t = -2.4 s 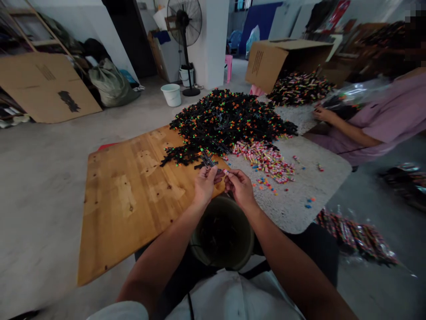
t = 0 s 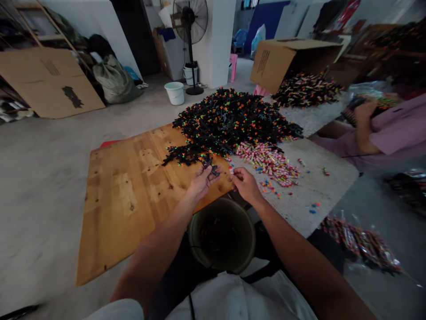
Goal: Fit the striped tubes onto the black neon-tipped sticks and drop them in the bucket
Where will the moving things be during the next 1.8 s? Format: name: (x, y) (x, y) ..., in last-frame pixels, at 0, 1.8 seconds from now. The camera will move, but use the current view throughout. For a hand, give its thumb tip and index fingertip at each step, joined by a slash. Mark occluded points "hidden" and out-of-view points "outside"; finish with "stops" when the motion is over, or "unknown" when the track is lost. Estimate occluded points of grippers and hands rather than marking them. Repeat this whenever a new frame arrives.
pink striped tube: (232, 171) (228, 184)
left hand: (212, 166)/(212, 166) (223, 177)/(226, 180)
right hand: (231, 174)/(231, 172) (231, 187)/(230, 187)

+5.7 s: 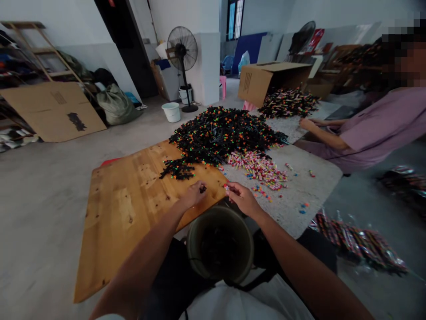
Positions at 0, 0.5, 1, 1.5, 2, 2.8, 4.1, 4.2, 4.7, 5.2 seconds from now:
black neon-tipped stick: (202, 188) (218, 198) (220, 204) (220, 204) (222, 214) hidden hidden hidden hidden hidden
pink striped tube: (226, 188) (226, 195) (230, 199) (229, 201) (230, 213) hidden hidden hidden hidden hidden
black neon-tipped stick: hidden hidden hidden hidden hidden (187, 180) (202, 180) (202, 181) stops
pink striped tube: hidden hidden hidden hidden hidden (222, 166) (216, 192) stops
left hand: (206, 194)/(209, 188) (223, 205)/(226, 185) (224, 212)/(231, 191) (226, 213)/(234, 192) (229, 221)/(228, 223) (188, 184)/(192, 181) (202, 179)/(202, 178) (202, 179)/(202, 179) (202, 180)/(201, 182) (203, 180)/(202, 183)
right hand: (226, 191)/(223, 189) (226, 196)/(223, 194) (228, 200)/(225, 199) (230, 203)/(225, 202) (231, 213)/(229, 214) (223, 168)/(221, 169) (215, 194)/(217, 192) (214, 195)/(216, 193) stops

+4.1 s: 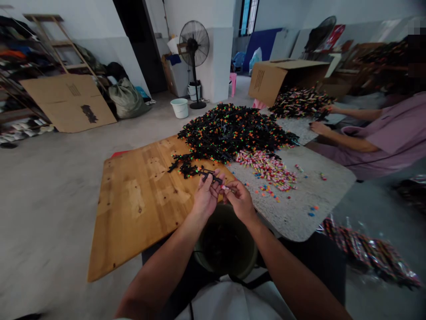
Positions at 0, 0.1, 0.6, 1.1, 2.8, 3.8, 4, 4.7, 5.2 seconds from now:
black neon-tipped stick: hidden hidden hidden hidden (207, 182) (216, 185) (216, 186) (220, 221) hidden
pink striped tube: hidden hidden hidden hidden (240, 175) (226, 181) (226, 182) (231, 213) hidden
left hand: (212, 174)/(212, 174) (211, 174)/(211, 174) (212, 175)/(211, 177) (213, 175)/(212, 178) (209, 188)/(213, 180) (224, 189)/(224, 180) (225, 191)/(225, 183) (218, 190)/(218, 187) (197, 181)/(198, 181)
right hand: (224, 189)/(226, 188) (223, 191)/(225, 189) (226, 192)/(224, 189) (224, 194)/(224, 191) (240, 173)/(241, 174) (228, 179)/(227, 179) (228, 181)/(227, 181) (233, 212)/(231, 210) (259, 169)/(260, 171)

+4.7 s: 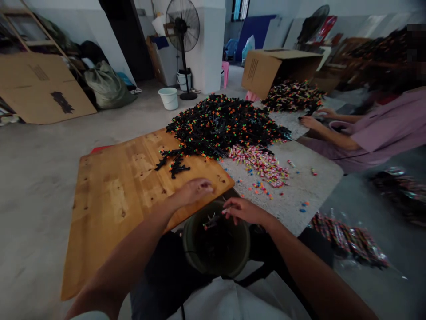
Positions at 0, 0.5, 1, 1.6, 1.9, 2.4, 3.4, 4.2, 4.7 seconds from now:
black neon-tipped stick: hidden (186, 177) (194, 182) (207, 187) (207, 187) (207, 192) hidden hidden hidden
pink striped tube: hidden hidden (249, 168) (217, 183) (217, 182) (216, 189) hidden hidden hidden
black neon-tipped stick: hidden hidden (173, 186) (173, 186) (173, 186) (173, 186) (179, 189) (187, 178) (190, 180)
left hand: (210, 189)/(210, 186) (187, 179)/(189, 178) (199, 184)/(198, 184) (210, 190)/(211, 189) (211, 190)/(212, 190) (211, 194)/(212, 195) (187, 183)/(181, 183) (187, 169)/(184, 168) (187, 172)/(186, 171)
right hand: (226, 212)/(224, 210) (252, 165)/(252, 166) (248, 170)/(248, 170) (217, 185)/(216, 183) (220, 185)/(216, 182) (219, 192)/(214, 191) (244, 165)/(247, 166) (202, 197)/(203, 197) (199, 202)/(201, 203)

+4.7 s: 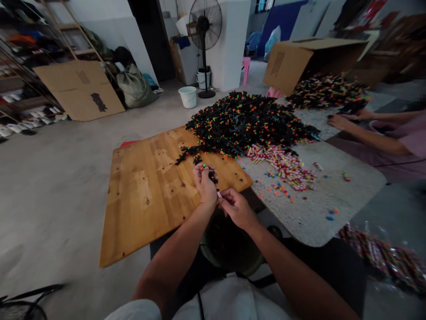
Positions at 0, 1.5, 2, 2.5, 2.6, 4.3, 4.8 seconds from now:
black neon-tipped stick: hidden (200, 179) (200, 186) (199, 197) (203, 187) (213, 185) hidden
pink striped tube: hidden (266, 165) (246, 181) (214, 205) (218, 201) (224, 205) hidden
right hand: (218, 197)/(219, 198) (267, 166)/(266, 165) unknown

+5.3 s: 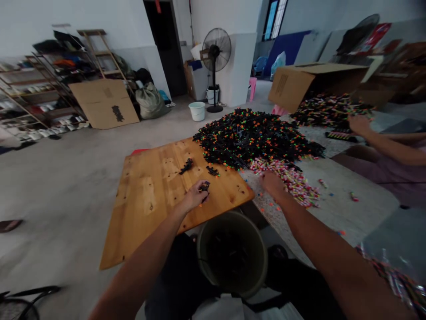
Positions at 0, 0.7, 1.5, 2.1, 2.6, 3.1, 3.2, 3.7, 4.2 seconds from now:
black neon-tipped stick: (204, 188) (221, 201) (221, 213) hidden hidden hidden hidden hidden hidden
pink striped tube: hidden (230, 196) (228, 214) hidden hidden hidden hidden hidden hidden
black neon-tipped stick: (188, 164) (188, 164) (188, 164) (191, 165) (197, 182) (186, 177) (186, 179) (210, 185) (214, 186)
pink striped tube: hidden hidden hidden hidden (270, 176) (240, 206) (233, 207) (222, 204) (224, 203)
black neon-tipped stick: (184, 170) (184, 170) (184, 170) (186, 169) (204, 190) (202, 187) (202, 187) hidden hidden
left hand: (208, 195)/(209, 187) (230, 209)/(230, 206) (229, 220)/(230, 209) (196, 171)/(197, 168) (195, 187)/(201, 180) (191, 175)/(190, 169) (190, 174)/(189, 169) (207, 174)/(205, 171) (208, 171)/(208, 172)

